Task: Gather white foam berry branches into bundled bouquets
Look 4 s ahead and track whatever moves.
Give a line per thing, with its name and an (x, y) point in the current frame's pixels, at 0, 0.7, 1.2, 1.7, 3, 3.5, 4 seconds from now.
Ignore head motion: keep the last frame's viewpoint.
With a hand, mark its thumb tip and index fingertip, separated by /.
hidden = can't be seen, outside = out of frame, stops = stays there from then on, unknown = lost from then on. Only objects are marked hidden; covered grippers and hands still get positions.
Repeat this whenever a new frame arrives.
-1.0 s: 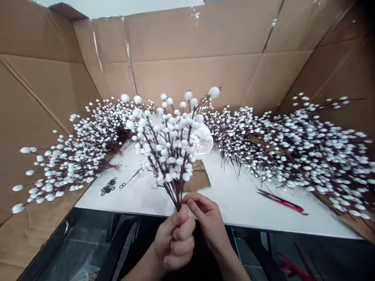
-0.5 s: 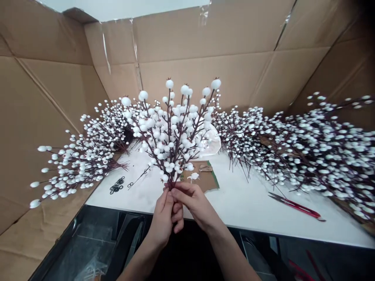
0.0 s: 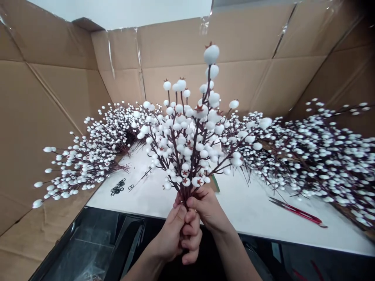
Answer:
bunch of white foam berry branches: (189, 152) (174, 149) (103, 131) (109, 131) (200, 154) (200, 159) (191, 154)
left hand: (183, 203)/(188, 222) (173, 202)/(175, 220) (125, 178)/(127, 192) (126, 176)/(127, 189) (196, 198)/(202, 211) unknown
right hand: (186, 201)/(181, 200) (174, 193)/(162, 197) (126, 181)/(129, 181) unknown

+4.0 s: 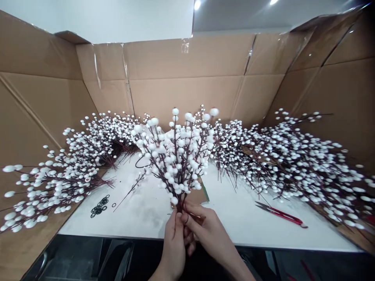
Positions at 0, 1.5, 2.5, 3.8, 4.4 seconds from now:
bunch of white foam berry branches: (178, 164) (122, 201) (108, 197) (122, 187) (82, 214)
small black rubber band: hidden (192, 252) (198, 227) (189, 228) (180, 233)

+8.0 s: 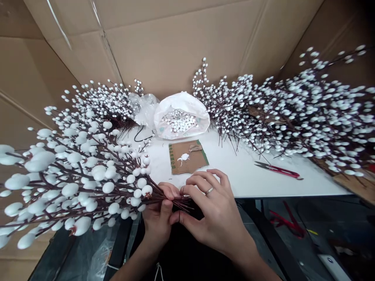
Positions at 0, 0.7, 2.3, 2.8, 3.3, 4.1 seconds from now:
bunch of white foam berry branches: (88, 181) (87, 187) (83, 198) (91, 177) (136, 158) (167, 146)
small black rubber band: (179, 212) (183, 224) (179, 227) (190, 193) (199, 187) (205, 189)
left hand: (168, 201)/(172, 200) (166, 216)/(172, 210) (173, 215)/(175, 217) (179, 199)/(183, 192) (187, 193)/(192, 198) (189, 194)/(197, 186)
right hand: (176, 207)/(183, 197) (180, 221)/(192, 207) (174, 217)/(183, 211) (180, 191)/(179, 197) (196, 184)/(195, 188) (203, 184)/(197, 180)

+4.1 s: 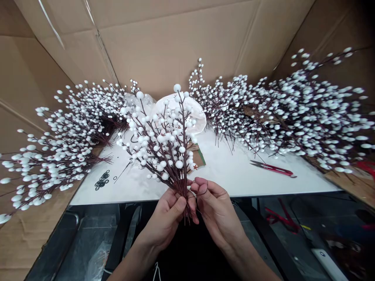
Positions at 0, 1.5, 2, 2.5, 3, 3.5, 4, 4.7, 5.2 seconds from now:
bunch of white foam berry branches: (163, 147) hidden (148, 149) (93, 156) (57, 171) (64, 202) (65, 190) (56, 200) (50, 198)
small black rubber band: (201, 190) hidden hidden (170, 223) (175, 195) (172, 189) (176, 192) (172, 198) (167, 196)

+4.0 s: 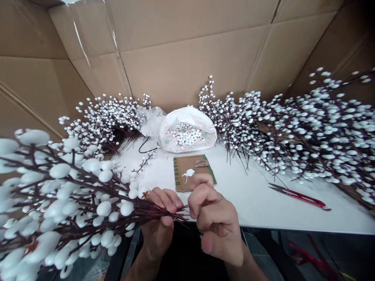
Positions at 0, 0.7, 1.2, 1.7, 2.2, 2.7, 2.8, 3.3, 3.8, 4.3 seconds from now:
bunch of white foam berry branches: (73, 207) (64, 216) (58, 214) (81, 192) (108, 183) (96, 185) (91, 183) (86, 187) (105, 174) (115, 173)
small black rubber band: (186, 220) (182, 226) (175, 221) (170, 215) (171, 214) (171, 214) (170, 214) (174, 221) stops
left hand: (169, 221)/(164, 210) (165, 225)/(157, 214) (157, 212)/(153, 208) (155, 200)/(152, 195) (153, 199)/(155, 194) (153, 203)/(151, 196) (152, 202)/(151, 198) (153, 211)/(152, 211) (157, 202)/(158, 207) (159, 202)/(160, 206)
right hand: (195, 248)/(207, 236) (179, 263)/(196, 250) (177, 227)/(187, 229) (171, 228)/(179, 221) (178, 222)/(181, 213) (178, 229)/(182, 216) (177, 229)/(181, 216) (184, 239)/(186, 225) (186, 247)/(181, 226) (188, 235)/(183, 231)

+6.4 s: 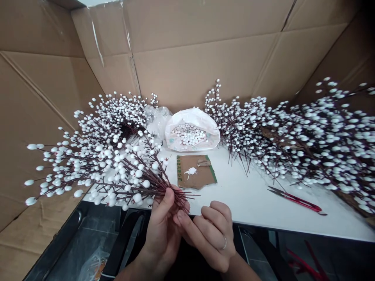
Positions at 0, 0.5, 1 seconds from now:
bunch of white foam berry branches: (126, 173) (113, 167) (127, 148)
small black rubber band: (176, 205) (187, 199) (188, 195)
left hand: (172, 188)/(173, 189) (184, 194)/(185, 190) (187, 193)/(183, 185)
right hand: (183, 218)/(182, 220) (196, 204)/(190, 199) (192, 201)/(191, 200)

